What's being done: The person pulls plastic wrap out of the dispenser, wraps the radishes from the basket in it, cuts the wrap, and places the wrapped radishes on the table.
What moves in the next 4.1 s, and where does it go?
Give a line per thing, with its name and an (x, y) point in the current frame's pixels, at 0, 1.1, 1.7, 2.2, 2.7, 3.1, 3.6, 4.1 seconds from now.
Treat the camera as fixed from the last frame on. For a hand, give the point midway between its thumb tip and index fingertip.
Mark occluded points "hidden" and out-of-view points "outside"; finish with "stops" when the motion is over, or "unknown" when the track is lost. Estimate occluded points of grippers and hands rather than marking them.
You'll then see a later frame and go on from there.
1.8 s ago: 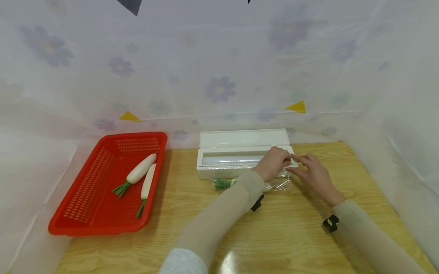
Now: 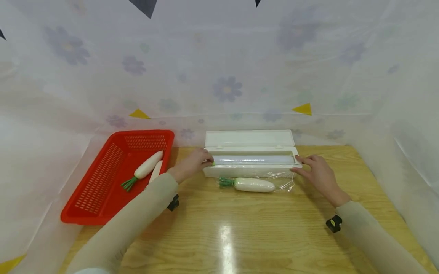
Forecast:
white radish with green leaves: (250, 185) (250, 185) (251, 183) (249, 187) (247, 193) (250, 206) (252, 212) (250, 207)
clear plastic wrap sheet: (257, 182) (257, 182) (255, 178) (255, 182) (252, 191) (254, 196) (256, 203) (255, 201)
left hand: (215, 165) (214, 164) (242, 185) (239, 183) (237, 190) (241, 206) (245, 211) (242, 211)
right hand: (297, 165) (286, 173) (266, 186) (259, 190) (256, 196) (261, 203) (267, 212) (268, 206)

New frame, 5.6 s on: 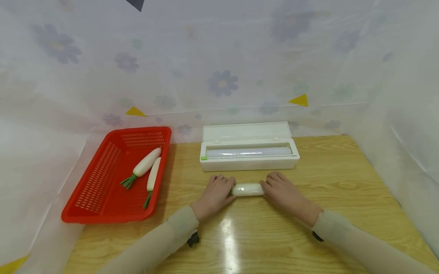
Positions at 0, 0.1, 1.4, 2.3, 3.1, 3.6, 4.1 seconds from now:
white radish with green leaves: (247, 190) (247, 188) (248, 199) (248, 189) (248, 195) (248, 193) (252, 192)
clear plastic wrap sheet: (248, 190) (247, 188) (249, 199) (249, 189) (249, 195) (249, 193) (253, 192)
left hand: (237, 192) (237, 191) (239, 202) (239, 189) (237, 196) (236, 195) (249, 192)

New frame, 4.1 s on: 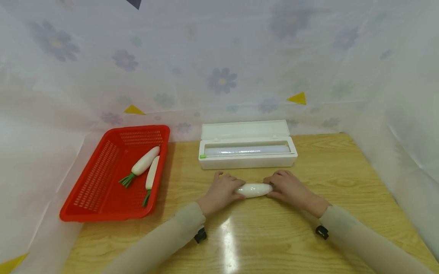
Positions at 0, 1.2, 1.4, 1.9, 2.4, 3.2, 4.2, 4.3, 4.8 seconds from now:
left hand: (247, 190) (242, 198) (241, 195) (242, 192) (242, 191) (242, 191) (224, 179) (221, 183) (216, 189)
right hand: (269, 189) (269, 196) (270, 194) (278, 189) (281, 187) (268, 189) (261, 187) stops

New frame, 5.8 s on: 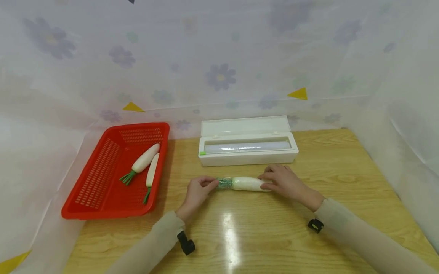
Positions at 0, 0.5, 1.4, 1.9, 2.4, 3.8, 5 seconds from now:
white radish with green leaves: (246, 183) (244, 184) (244, 180) (244, 182) (245, 190) (276, 199) (350, 150)
clear plastic wrap sheet: (244, 183) (243, 184) (243, 180) (243, 182) (244, 190) (276, 199) (350, 150)
right hand: (261, 183) (259, 181) (265, 180) (266, 183) (262, 190) (289, 201) (357, 157)

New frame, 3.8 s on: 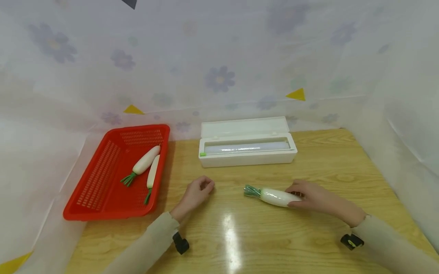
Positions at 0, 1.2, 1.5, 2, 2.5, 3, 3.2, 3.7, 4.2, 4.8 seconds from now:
white radish with green leaves: (274, 197) (348, 149) stops
clear plastic wrap sheet: (274, 197) (348, 149) stops
left hand: (215, 184) (214, 184) (214, 185) (214, 185) (216, 186) (218, 176) (218, 165) (212, 152) (213, 155) (213, 148)
right hand: (288, 201) (355, 157) (355, 155) (355, 153) (339, 147) (301, 154) (295, 151) (288, 148) stops

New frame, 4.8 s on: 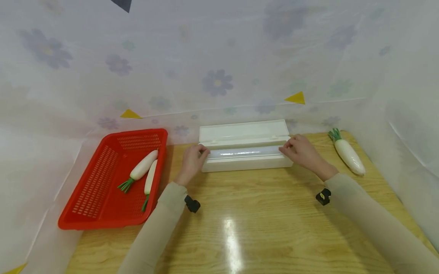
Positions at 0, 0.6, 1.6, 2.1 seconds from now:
left hand: (211, 152) (211, 150) (208, 142) unknown
right hand: (286, 151) (286, 147) (289, 133) unknown

